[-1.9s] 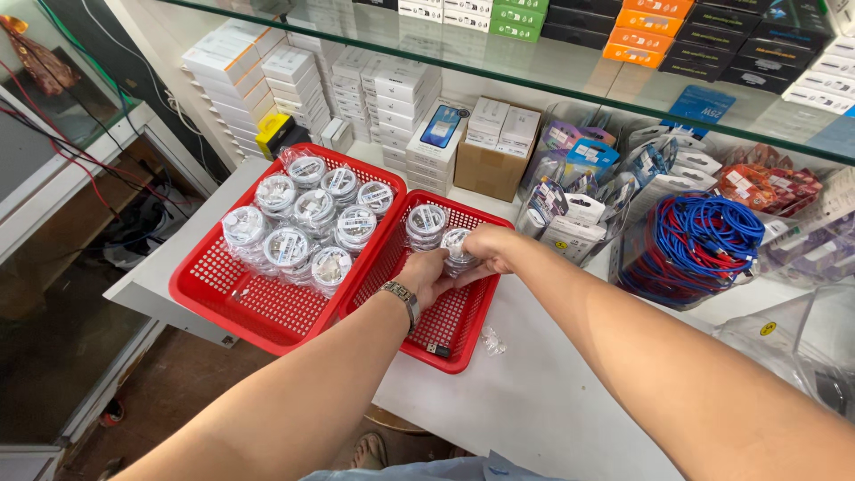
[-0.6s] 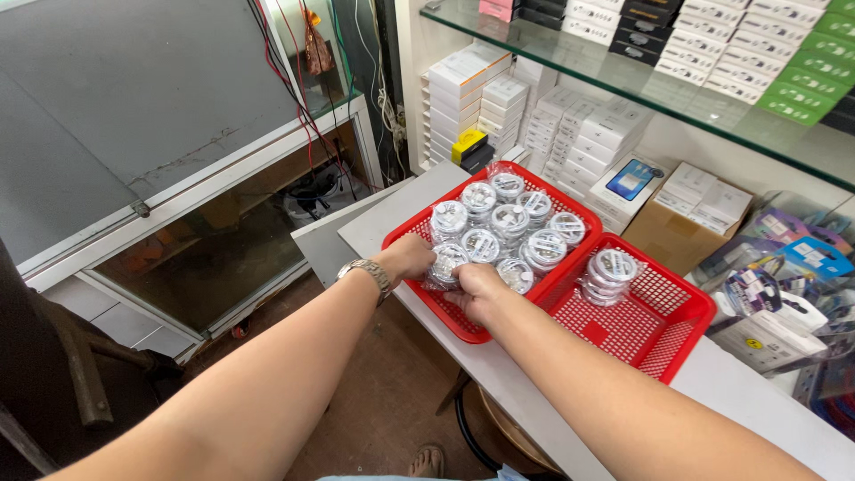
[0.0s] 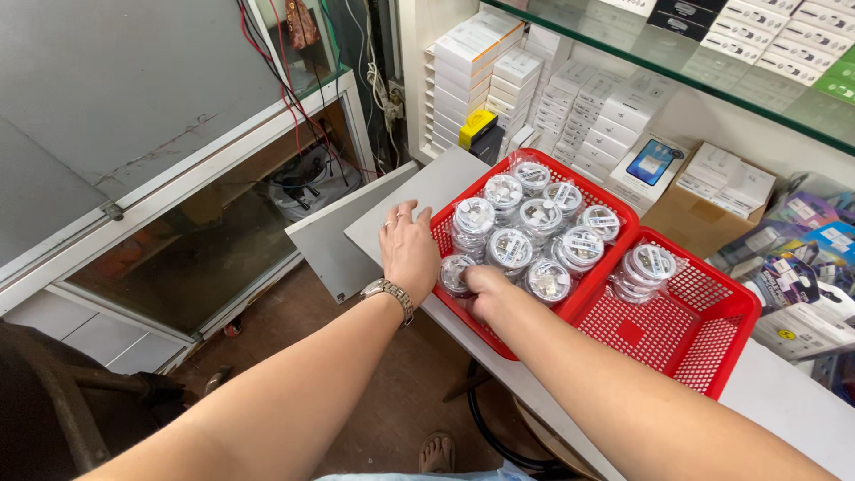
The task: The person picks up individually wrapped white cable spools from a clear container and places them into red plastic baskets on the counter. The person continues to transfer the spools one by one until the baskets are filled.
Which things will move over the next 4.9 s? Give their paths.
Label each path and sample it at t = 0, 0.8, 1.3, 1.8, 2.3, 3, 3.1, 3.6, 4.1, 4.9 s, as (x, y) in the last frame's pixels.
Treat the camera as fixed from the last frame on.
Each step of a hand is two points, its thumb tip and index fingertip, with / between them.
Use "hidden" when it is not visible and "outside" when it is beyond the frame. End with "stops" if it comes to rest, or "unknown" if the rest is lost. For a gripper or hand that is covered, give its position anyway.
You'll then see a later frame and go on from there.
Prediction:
stack of wrapped white cable spools: (457, 274) (436, 265) stops
stack of wrapped white cable spools: (645, 271) (645, 271) (645, 271) (651, 281) (662, 291) (700, 294) (659, 298) (508, 307) (491, 299) (517, 333)
left hand: (423, 236)/(426, 208) (537, 268)/(539, 249) (648, 278)/(640, 284) (637, 262)/(639, 275) (641, 270)/(645, 289) (643, 271)/(632, 267) (606, 266)/(600, 274) (467, 305)/(477, 300) (469, 280)/(463, 269) (478, 246)/(475, 191)
right hand: (457, 275)/(450, 267) (537, 270)/(518, 274) (689, 281)/(674, 286) (659, 267)/(641, 274) (660, 281)/(646, 286) (662, 274)/(641, 281) (624, 277)/(603, 285) (491, 289)/(478, 283) (485, 285)/(473, 282) (509, 271)/(508, 292)

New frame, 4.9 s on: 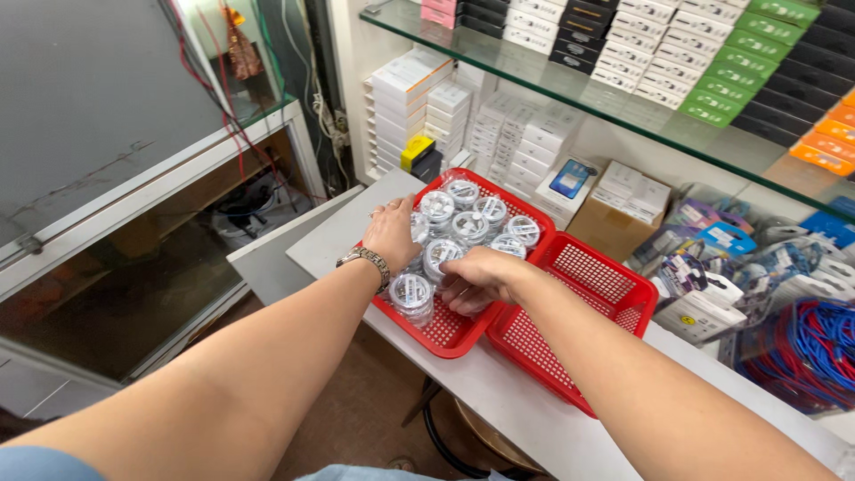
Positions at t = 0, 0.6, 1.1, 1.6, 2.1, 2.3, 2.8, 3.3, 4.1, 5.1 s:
wrapped white cable spool: (442, 257) (441, 272) (443, 321) stops
wrapped white cable spool: hidden hidden (444, 254) (444, 254) (456, 249) (458, 246) (413, 283) (405, 282) hidden (405, 282)
wrapped white cable spool: hidden hidden hidden hidden hidden hidden (467, 222) (467, 222) (473, 221) (440, 249)
left hand: (415, 247)/(410, 198) (453, 301)/(432, 245) (420, 316)/(423, 308) (414, 275)/(420, 272) (457, 275)/(448, 227) (461, 276)/(452, 226) (418, 314)/(414, 312) (399, 303)/(394, 297) (463, 233)/(456, 226) (390, 251)/(398, 247)
right hand: (442, 268)/(444, 288) (450, 271)/(449, 261) (451, 302)/(449, 304) (440, 313)/(441, 310) (465, 252)/(465, 244) (468, 248)/(466, 234) (453, 315)/(436, 303) (435, 301)/(432, 302) (490, 226)/(492, 215) (447, 302)/(443, 293)

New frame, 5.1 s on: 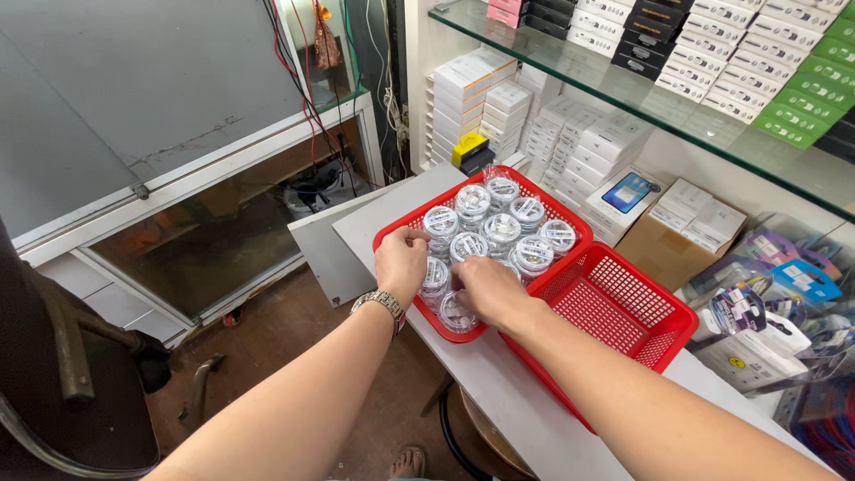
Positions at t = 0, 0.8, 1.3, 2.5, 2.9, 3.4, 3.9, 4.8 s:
wrapped white cable spool: (472, 200) (472, 197) (471, 215) (469, 252) stops
wrapped white cable spool: (441, 222) (441, 222) (441, 222) (441, 222) (444, 215) (406, 244) hidden hidden
left hand: (418, 240)/(426, 239) (457, 192)/(456, 188) (455, 192)/(455, 198) (421, 225)/(419, 219) (431, 214)/(427, 209) (388, 228)/(397, 226) (399, 245)/(395, 242) (485, 185)/(480, 189)
right hand: (466, 298)/(464, 289) (487, 201)/(483, 202) (484, 217)/(483, 212) (465, 235)/(466, 230) (455, 213)/(461, 211) (418, 238)/(416, 225) (413, 242)/(413, 234) (502, 191)/(512, 184)

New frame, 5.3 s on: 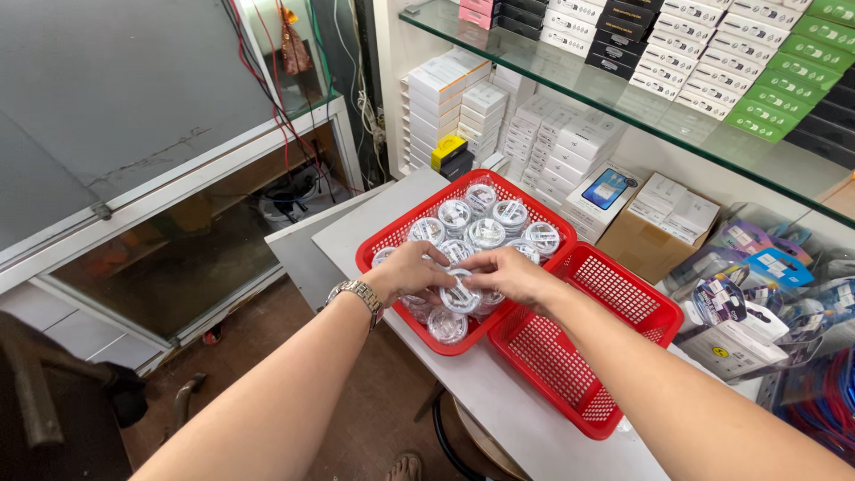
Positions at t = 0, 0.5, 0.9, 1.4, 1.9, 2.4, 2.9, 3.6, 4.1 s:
wrapped white cable spool: (460, 290) (444, 315) (450, 325) stops
wrapped white cable spool: hidden (522, 259) (522, 259) (516, 247) (442, 272) (416, 285) (422, 296) stops
left hand: (452, 282)/(446, 266) (435, 322)/(435, 303) (455, 292)/(449, 286) (501, 246)/(495, 239) (387, 245)/(392, 239) (403, 304)/(411, 269) (417, 273)/(419, 255) (479, 269)/(480, 225) (495, 273)/(499, 236)
right hand: (466, 285)/(457, 269) (452, 319)/(451, 300) (482, 284)/(485, 278) (527, 250)/(533, 243) (456, 269)/(460, 262) (420, 293)/(426, 273) (444, 323)/(444, 303) (499, 230)/(505, 210) (527, 252)/(537, 230)

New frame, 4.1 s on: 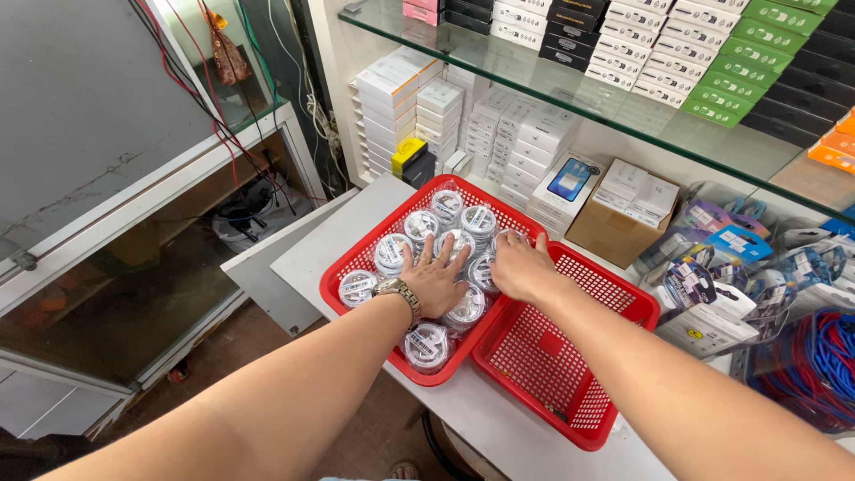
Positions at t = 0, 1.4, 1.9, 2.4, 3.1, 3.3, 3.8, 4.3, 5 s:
small clear plastic wrapper: (618, 429) (618, 429) (635, 399) (656, 362) hidden hidden hidden hidden hidden
left hand: (466, 286)/(466, 245) (605, 343)/(606, 333) (601, 413)/(595, 404) (655, 383)/(653, 377) (567, 347)/(557, 339) (614, 364)/(600, 366) outside outside outside
right hand: (497, 258)/(504, 234) (670, 357)/(665, 336) (632, 442)/(640, 421) (678, 389)/(671, 368) (575, 389)/(581, 368) (634, 378)/(624, 375) outside outside outside

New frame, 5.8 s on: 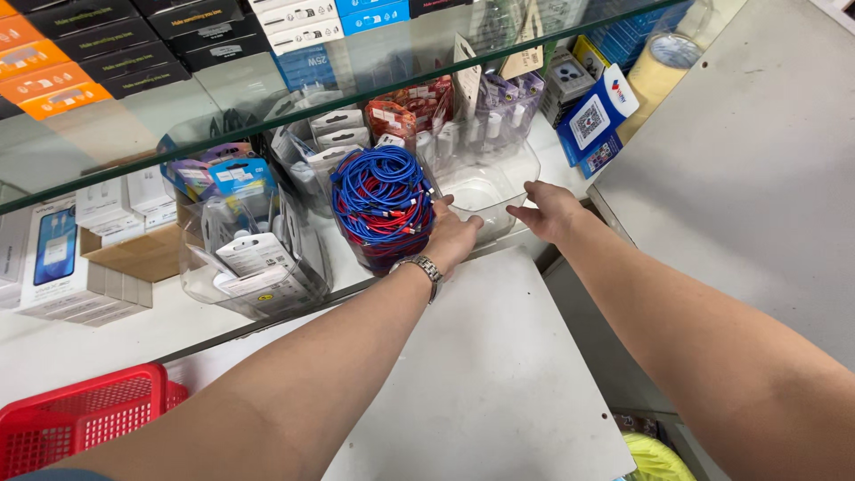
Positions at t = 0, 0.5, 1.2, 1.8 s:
left hand: (480, 218)/(447, 194) (490, 221)/(478, 206) (734, 434)/(708, 407) outside
right hand: (528, 185)/(529, 185) (538, 212)/(543, 202) (769, 438)/(781, 397) outside

